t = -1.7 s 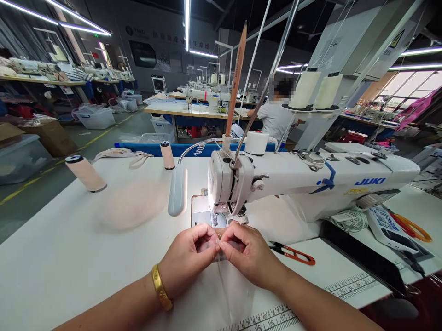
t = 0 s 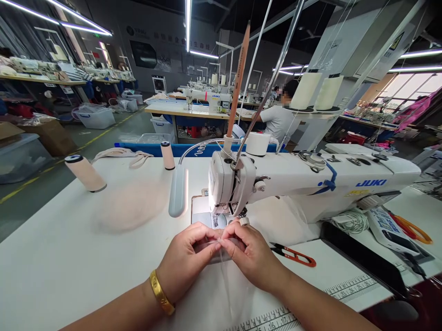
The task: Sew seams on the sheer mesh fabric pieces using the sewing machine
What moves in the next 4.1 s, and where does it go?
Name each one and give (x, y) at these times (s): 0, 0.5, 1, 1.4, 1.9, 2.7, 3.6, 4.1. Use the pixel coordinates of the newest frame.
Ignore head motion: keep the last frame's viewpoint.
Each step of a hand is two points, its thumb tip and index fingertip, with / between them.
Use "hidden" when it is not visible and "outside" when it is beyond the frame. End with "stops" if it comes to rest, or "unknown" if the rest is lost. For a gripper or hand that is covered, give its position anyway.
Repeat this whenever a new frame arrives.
sheer pale pink mesh piece: (224, 278) (224, 278) (224, 279) (225, 278) (226, 279) (220, 281) (223, 266) (222, 263)
left hand: (222, 240)/(221, 244) (221, 240)/(217, 250) (219, 242)/(220, 252) (222, 245)/(217, 245) (226, 244)/(216, 246) (209, 240)/(210, 243) (213, 244)/(220, 238) (222, 286)/(216, 257)
right hand: (224, 240)/(225, 246) (224, 239)/(224, 245) (222, 241)/(221, 244) (225, 236)/(225, 244) (224, 238)/(223, 244) (223, 234)/(221, 240) (228, 232)/(217, 232) (223, 247)/(221, 243)

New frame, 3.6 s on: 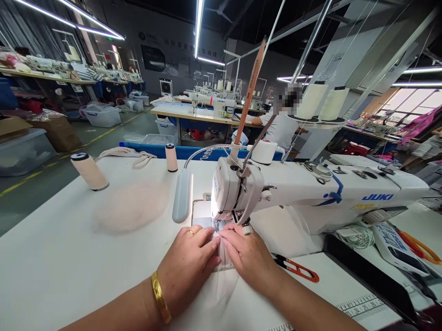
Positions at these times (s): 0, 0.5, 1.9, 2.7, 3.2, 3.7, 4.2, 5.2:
sheer pale pink mesh piece: (222, 276) (222, 272) (219, 269) (216, 247) (216, 239) (215, 235) (216, 244) (210, 231)
left hand: (213, 251)/(221, 246) (221, 297)/(217, 265) (209, 258)/(218, 272) (209, 247)/(217, 260) (209, 238)/(215, 249) (206, 234)/(216, 242) (204, 252)/(218, 263) (207, 231)/(211, 240)
right hand: (229, 239)/(218, 239) (224, 255)/(221, 251) (231, 265)/(228, 272) (234, 253)/(225, 263) (231, 246)/(228, 258) (227, 236)/(224, 246) (231, 260)/(223, 265) (227, 243)/(216, 242)

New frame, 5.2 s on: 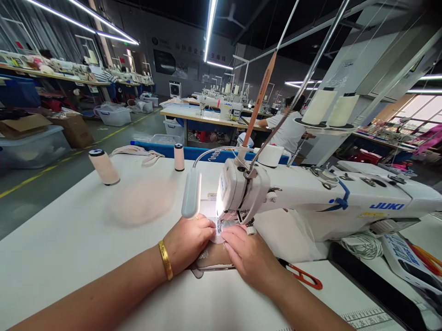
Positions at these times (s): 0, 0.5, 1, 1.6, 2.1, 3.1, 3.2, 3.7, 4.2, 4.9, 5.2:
sheer pale pink mesh piece: (214, 230) (212, 231) (218, 249) (221, 249) (221, 245) (216, 229) (216, 227) (212, 227) (191, 275) (203, 275) (210, 273)
left hand: (211, 229)/(215, 239) (213, 242)/(204, 241) (208, 247)/(215, 255) (215, 249)/(215, 260) (211, 242)/(221, 252) (211, 232)/(218, 241) (213, 230)/(218, 236) (208, 231)/(203, 234) unknown
right hand: (231, 243)/(220, 241) (227, 250)/(216, 243) (232, 255)/(225, 257) (235, 257)/(228, 264) (239, 247)/(226, 249) (237, 244)/(222, 242) (237, 242)/(222, 233) (232, 243)/(218, 240) (208, 273)/(195, 265) (219, 257)/(228, 263) (220, 253)/(227, 251)

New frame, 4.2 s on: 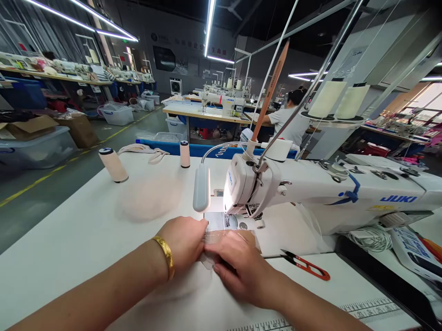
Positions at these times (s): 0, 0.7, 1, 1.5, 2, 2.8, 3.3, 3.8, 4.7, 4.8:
sheer pale pink mesh piece: (202, 265) (213, 266) (220, 264) (221, 261) (225, 262) (230, 266) (229, 268) (223, 267) (224, 249) (224, 249)
right hand: (218, 264)/(206, 256) (228, 249)/(237, 254) (229, 245)/(235, 243) (231, 242)/(229, 238) (234, 237)/(234, 240) (236, 239)/(238, 248) (237, 239)/(238, 248) (236, 233)/(236, 239) (242, 233)/(232, 235) (242, 232)/(232, 234)

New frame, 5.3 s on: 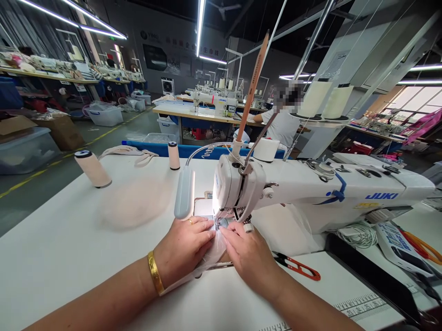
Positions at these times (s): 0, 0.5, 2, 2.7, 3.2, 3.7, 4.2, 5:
sheer pale pink mesh piece: (213, 253) (214, 241) (216, 242) (213, 231) (210, 230) (220, 232) (220, 239) (219, 235)
left hand: (210, 238)/(214, 242) (200, 240)/(208, 246) (209, 242)/(218, 251) (207, 234)/(214, 243) (211, 246)/(211, 251) (204, 234)/(207, 239) (213, 244)/(219, 252) (210, 241)/(219, 249)
right hand: (233, 238)/(221, 236) (228, 243)/(220, 249) (236, 250)/(222, 255) (234, 243)/(218, 244) (231, 241)/(219, 241) (250, 230)/(240, 232) (238, 252)/(227, 259) (240, 248)/(226, 250)

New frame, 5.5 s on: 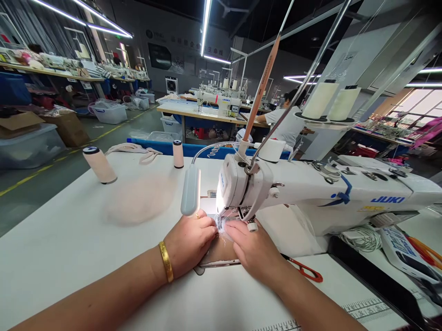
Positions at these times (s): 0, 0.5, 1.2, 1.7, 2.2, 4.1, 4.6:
sheer pale pink mesh piece: (218, 223) (210, 220) (142, 294) (72, 277) (129, 203) hidden (144, 202)
sheer pale pink mesh piece: hidden hidden hidden hidden hidden (280, 220) (255, 250)
left hand: (212, 229)/(218, 238) (215, 207)/(211, 210) (176, 226)/(180, 227) (107, 231)/(118, 233) (113, 174)/(115, 169) unknown
right hand: (242, 238)/(224, 232) (240, 233)/(222, 225) (211, 275)/(183, 261) (120, 270)/(140, 260) (149, 175)/(156, 181) (328, 234)/(323, 228) (253, 307)/(246, 302)

